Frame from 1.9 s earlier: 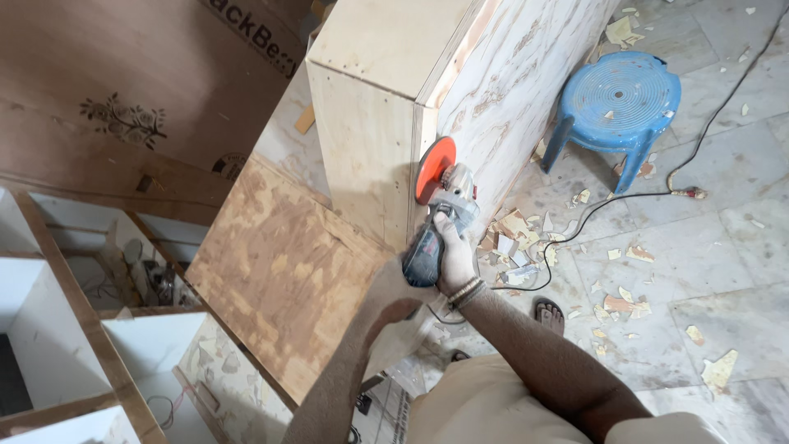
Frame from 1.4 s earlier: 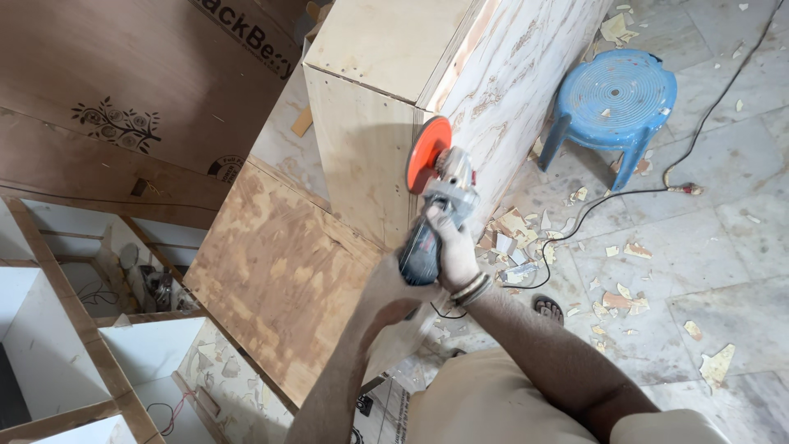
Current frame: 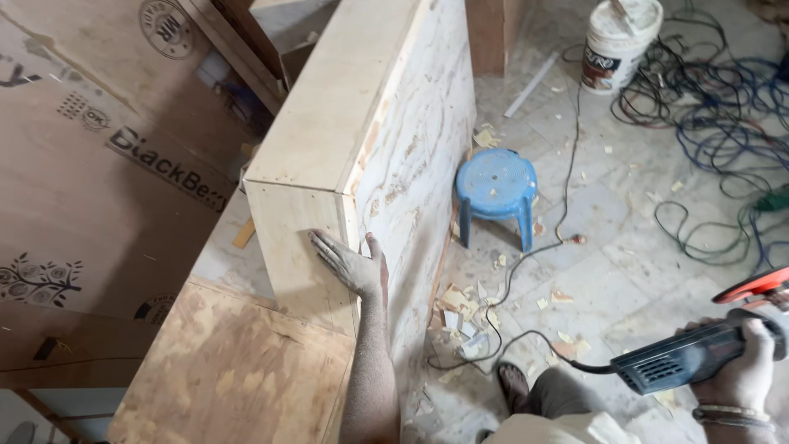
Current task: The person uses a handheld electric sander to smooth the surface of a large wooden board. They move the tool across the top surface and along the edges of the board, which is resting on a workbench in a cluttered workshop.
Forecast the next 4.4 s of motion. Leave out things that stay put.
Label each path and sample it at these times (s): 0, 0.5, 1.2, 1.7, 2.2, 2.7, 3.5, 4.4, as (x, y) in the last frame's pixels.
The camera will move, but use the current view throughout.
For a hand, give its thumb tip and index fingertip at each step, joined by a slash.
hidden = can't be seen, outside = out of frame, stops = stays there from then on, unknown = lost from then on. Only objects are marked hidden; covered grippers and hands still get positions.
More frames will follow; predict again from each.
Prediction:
angle grinder sander with orange disc: (709, 345) (702, 279) (745, 127) (681, 25) outside outside outside outside
left hand: (371, 232)/(315, 230) (396, 253)/(340, 261) (440, 71)/(386, 49) outside outside outside outside outside
right hand: (749, 328)/(711, 322) (730, 257)/(702, 261) (763, 100)/(732, 110) (678, 1)/(664, 26) outside outside outside outside

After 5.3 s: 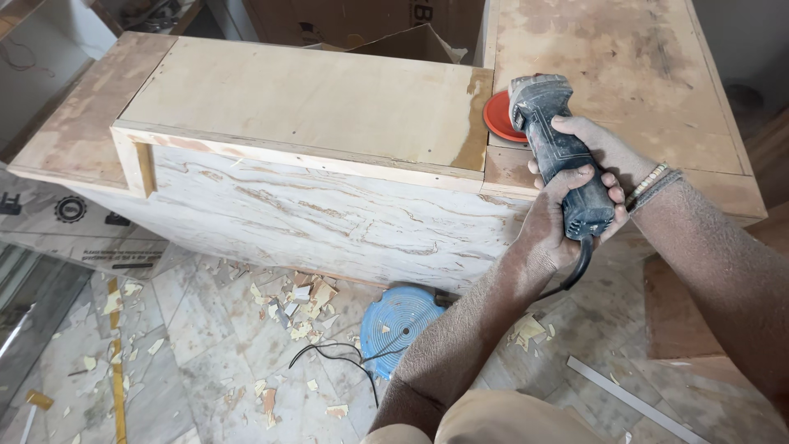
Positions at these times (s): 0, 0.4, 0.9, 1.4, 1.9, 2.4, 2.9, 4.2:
angle grinder sander with orange disc: (557, 148) (545, 134) (544, 188) (552, 200) (545, 135) (557, 220) (631, 197) (726, 235)
left hand: (587, 172)/(598, 162) (571, 153)/(583, 156) (584, 231)/(591, 224) (590, 244)/(598, 236) (575, 157)/(588, 158) (607, 274)/(616, 268) (663, 246)/(673, 253) (763, 293)/(777, 289)
right hand: (560, 122)/(537, 145) (550, 106)/(529, 130) (549, 167)/(525, 184) (559, 179)/(535, 194) (551, 110)/(529, 131) (561, 199)/(537, 223) (640, 169)/(610, 201) (738, 215)/(699, 243)

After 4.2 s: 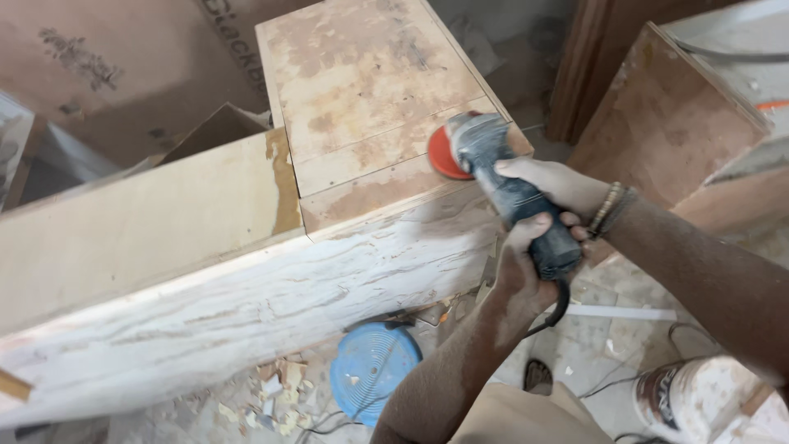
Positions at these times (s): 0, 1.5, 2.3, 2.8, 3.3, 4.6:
angle grinder sander with orange disc: (505, 185) (436, 131) (400, 80) (463, 117) (526, 300) outside
left hand: (546, 221)/(559, 210) (484, 120)/(485, 112) (415, 60)/(430, 59) (517, 100)/(514, 100) (624, 346)/(560, 352) outside
right hand: (503, 167)/(498, 198) (421, 116)/(431, 149) (387, 59)/(399, 95) (461, 101)/(454, 129) (528, 303)/(496, 303) outside

